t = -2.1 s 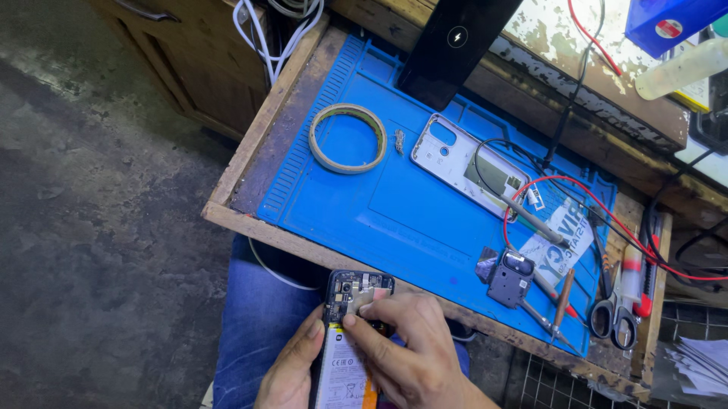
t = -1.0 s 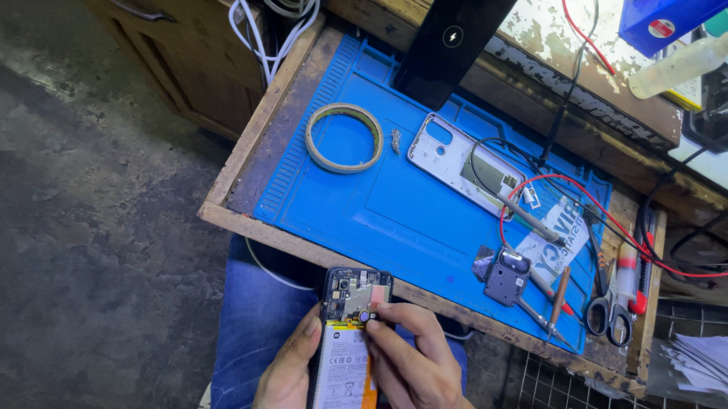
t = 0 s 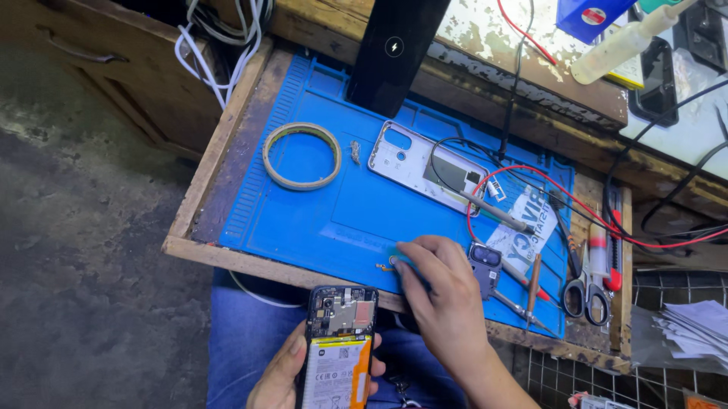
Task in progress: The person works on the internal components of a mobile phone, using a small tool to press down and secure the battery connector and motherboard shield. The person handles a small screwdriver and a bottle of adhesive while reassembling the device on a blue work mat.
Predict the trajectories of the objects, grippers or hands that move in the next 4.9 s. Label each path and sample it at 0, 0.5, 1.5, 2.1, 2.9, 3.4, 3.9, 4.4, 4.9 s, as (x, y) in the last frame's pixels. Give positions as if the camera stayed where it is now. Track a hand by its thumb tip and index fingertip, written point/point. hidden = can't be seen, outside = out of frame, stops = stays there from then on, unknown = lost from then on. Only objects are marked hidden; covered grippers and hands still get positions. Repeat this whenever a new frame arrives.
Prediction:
opened smartphone with exposed battery: (338, 357) (323, 349) (327, 342) (341, 344) (343, 345) (344, 346) (344, 348) (342, 347) (338, 346)
small round fingerprint sensor with flex cable: (390, 262) (401, 265) (380, 259) (345, 298) (344, 305) (338, 306) (341, 311) hidden hidden
left hand: (293, 334)/(346, 312) (279, 331)/(332, 305) (283, 317)/(334, 294) (302, 326)/(337, 296) (304, 327)/(339, 297) (307, 330)/(336, 301) (308, 330)/(337, 303) (308, 330)/(338, 300) (307, 321)/(350, 299)
right hand: (401, 268)/(402, 251) (408, 306)/(408, 283) (393, 276)/(387, 256) (351, 319)/(349, 300) (349, 332)/(338, 306) (345, 346)/(332, 312) (343, 339)/(333, 317) (345, 336)/(333, 314) (357, 340)/(337, 310)

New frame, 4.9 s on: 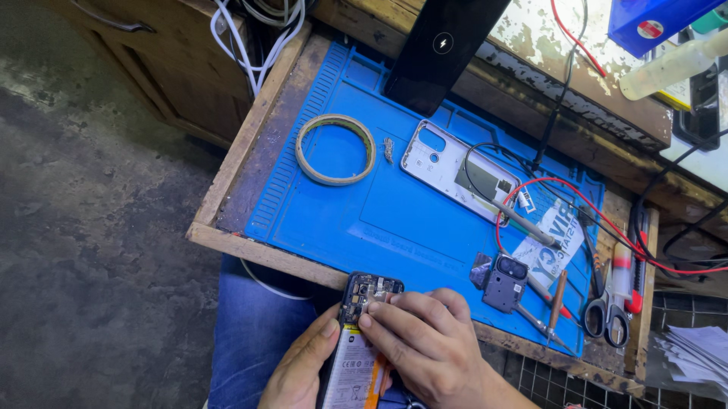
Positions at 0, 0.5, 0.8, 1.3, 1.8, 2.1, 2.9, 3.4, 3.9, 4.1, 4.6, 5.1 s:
opened smartphone with exposed battery: (358, 350) (358, 347) (358, 344) (358, 342) (356, 343) (360, 343) (360, 344) (356, 336) stops
left hand: (328, 322)/(371, 301) (329, 319)/(372, 301) (328, 317)/(372, 300) (329, 314)/(373, 299) (330, 314)/(372, 297) (335, 319)/(369, 297) (335, 318)/(370, 297) (324, 306)/(358, 305) (347, 321)/(357, 313) (348, 320)/(355, 311) (354, 318)/(354, 314) (356, 313)/(353, 310)
right hand: (382, 347)/(365, 315) (385, 355)/(365, 317) (387, 353)/(365, 315) (383, 354)/(359, 315) (391, 353)/(359, 314) (393, 352)/(364, 317) (389, 355)/(364, 316) (398, 345)/(359, 308) (401, 342)/(360, 307) (401, 345)/(364, 310) (396, 347)/(364, 308) (381, 325)/(381, 301)

